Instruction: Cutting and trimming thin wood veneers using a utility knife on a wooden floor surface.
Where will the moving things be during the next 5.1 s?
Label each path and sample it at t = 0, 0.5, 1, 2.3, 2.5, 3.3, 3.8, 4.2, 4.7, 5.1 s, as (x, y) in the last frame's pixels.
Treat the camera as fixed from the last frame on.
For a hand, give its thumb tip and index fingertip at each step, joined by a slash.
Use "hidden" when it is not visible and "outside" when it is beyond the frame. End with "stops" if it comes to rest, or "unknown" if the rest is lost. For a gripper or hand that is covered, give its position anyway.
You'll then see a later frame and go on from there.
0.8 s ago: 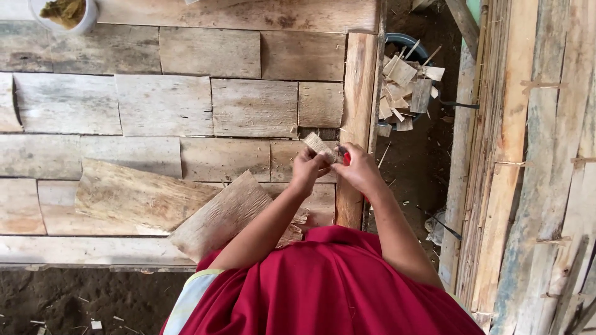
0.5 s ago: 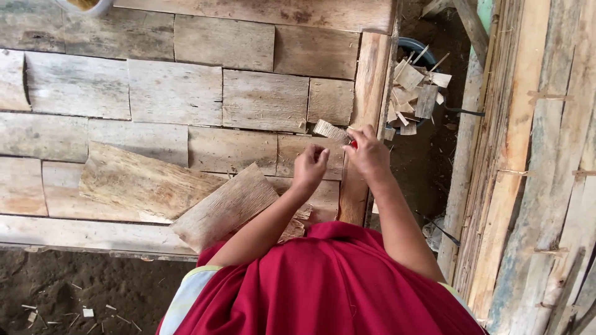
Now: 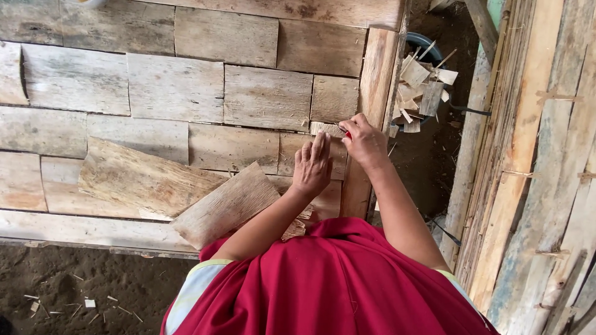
red utility knife: (347, 134) (365, 137) (361, 131) (398, 125) (387, 167) (409, 155) (419, 148) (426, 142) (366, 130) (362, 128)
small narrow veneer strip: (328, 129) (332, 129) (332, 130) hidden hidden (338, 120) stops
square veneer piece: (334, 100) (334, 100) (334, 100) (340, 96) (338, 95) (353, 104) (347, 102) (357, 105) (334, 102) (334, 102)
left hand: (330, 160)/(328, 136) (329, 157)/(328, 133) (329, 155)/(329, 133) (332, 113)/(328, 111) (331, 112)/(325, 110) (355, 124)/(352, 119) (351, 124)/(346, 118) (356, 123)/(344, 107) (303, 121)/(306, 93) (317, 127)/(319, 100)
right hand: (345, 139)/(342, 125) (358, 139)/(365, 127) (361, 130)/(361, 126) (385, 115)/(388, 111) (387, 124)/(378, 117) (388, 131)/(391, 116) (422, 136)/(421, 118) (410, 130)/(412, 135) (354, 112)/(361, 109) (349, 114)/(356, 110)

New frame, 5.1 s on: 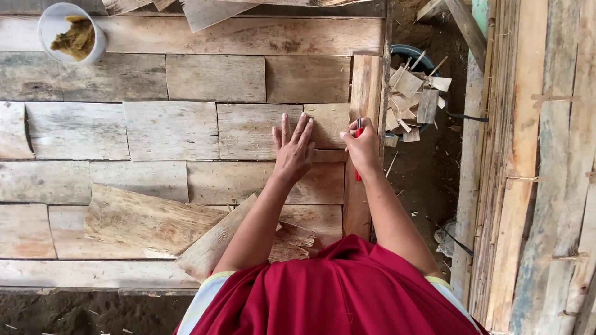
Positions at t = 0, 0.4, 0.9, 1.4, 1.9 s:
red utility knife: (359, 146) (352, 132) (347, 155) (346, 159) (352, 146)
left hand: (313, 148)/(313, 122) (313, 149)/(312, 122) (316, 154)/(318, 124) (318, 162)/(317, 127) (319, 160)/(317, 128)
right hand: (344, 133)/(351, 129) (340, 136)/(345, 127) (343, 158)/(342, 145) (340, 155)/(337, 147) (344, 148)/(344, 130)

